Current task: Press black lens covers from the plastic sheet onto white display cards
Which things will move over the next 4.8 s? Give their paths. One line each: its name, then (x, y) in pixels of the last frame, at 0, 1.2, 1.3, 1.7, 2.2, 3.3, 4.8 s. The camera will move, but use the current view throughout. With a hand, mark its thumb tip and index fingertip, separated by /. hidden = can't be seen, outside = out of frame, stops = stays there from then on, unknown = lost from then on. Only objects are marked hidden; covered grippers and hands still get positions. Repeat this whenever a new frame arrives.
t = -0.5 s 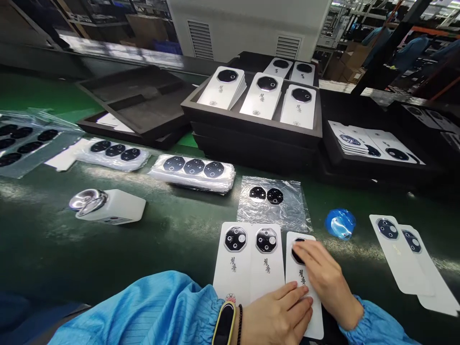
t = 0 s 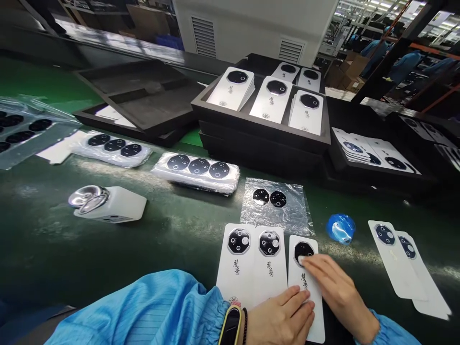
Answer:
black lens cover: (278, 198) (277, 199) (277, 198) (277, 197) (280, 197) (277, 238) (270, 242)
small white wiping cloth: (303, 260) hidden hidden hidden hidden hidden (328, 246)
left hand: (303, 326)/(324, 310) (275, 302)/(279, 289) (275, 300)/(278, 288) (274, 295)/(275, 288) (274, 293)/(277, 288) (272, 238)/(261, 245) (263, 287)/(270, 266)
right hand: (315, 268)/(295, 258) (274, 203)/(270, 187) (274, 202)/(271, 185) (275, 200)/(271, 185) (280, 203)/(271, 183) (281, 225)/(282, 227) (274, 228)/(267, 234)

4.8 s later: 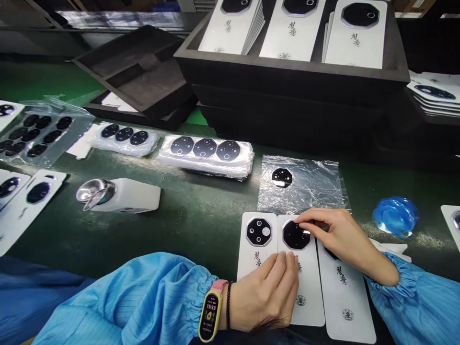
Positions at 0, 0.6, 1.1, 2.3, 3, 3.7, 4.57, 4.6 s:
black lens cover: (296, 235) (296, 234) (303, 246) (296, 234) stops
right hand: (301, 219)/(292, 226) (302, 218)/(294, 225) (304, 223)/(297, 233) (304, 218)/(293, 226) (304, 216)/(293, 225) (309, 224)/(293, 227) (321, 229)/(301, 230) (319, 230)/(301, 231)

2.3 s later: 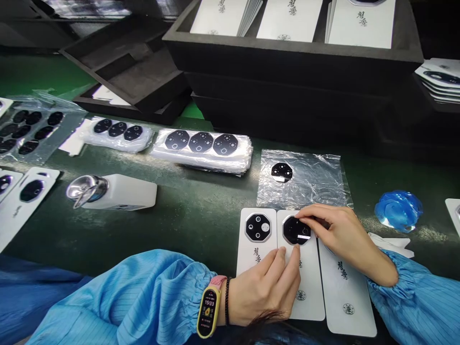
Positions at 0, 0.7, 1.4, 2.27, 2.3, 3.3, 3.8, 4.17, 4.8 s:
white display card: (300, 265) (300, 265) (300, 265) (300, 265) (300, 265) (308, 277) (319, 283) (317, 283) (313, 286)
black lens cover: (296, 230) (296, 230) (295, 229) (295, 228) (295, 228) (307, 244) (333, 255) (331, 253) (327, 265)
left hand: (294, 283)/(295, 260) (295, 281)/(296, 258) (296, 280)/(296, 257) (295, 278)/(296, 258) (295, 278)/(296, 258) (300, 275)/(310, 270) (309, 239)/(305, 258) (313, 242)/(304, 263) (309, 272)/(285, 289)
right hand: (305, 213)/(293, 222) (305, 211)/(293, 221) (310, 219)/(293, 222) (322, 224)/(302, 226) (320, 226)/(301, 226) (325, 233)/(328, 229) (363, 266)/(374, 249) (359, 252)/(355, 243) (334, 252)/(324, 253)

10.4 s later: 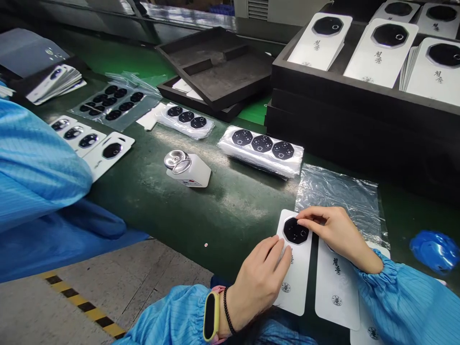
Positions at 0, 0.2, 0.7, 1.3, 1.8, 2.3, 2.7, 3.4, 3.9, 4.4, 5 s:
white display card: (292, 262) (292, 262) (292, 262) (292, 262) (292, 262) (292, 262) (292, 262) (292, 262) (309, 311) (319, 322) (337, 343)
black lens cover: (295, 230) (295, 230) (295, 229) (295, 230) (295, 229) (295, 230) (297, 231) (297, 231) (316, 279) (328, 293) (350, 320)
left hand: (280, 258)/(290, 249) (279, 259)/(290, 249) (281, 260)/(293, 244) (280, 260)/(292, 242) (279, 259)/(293, 241) (279, 261)/(293, 241) (278, 262)/(294, 243) (282, 262)/(293, 243) (303, 271)/(294, 301) (329, 279)/(321, 300) (350, 305)/(332, 341)
right hand: (298, 217)/(295, 223) (298, 216)/(294, 222) (297, 215)/(293, 223) (300, 218)/(293, 223) (309, 220)/(295, 225) (327, 228)/(303, 231) (324, 235)/(304, 233) (322, 223)/(315, 224) (331, 259)/(334, 254) (349, 277)/(344, 263) (360, 331)/(344, 307)

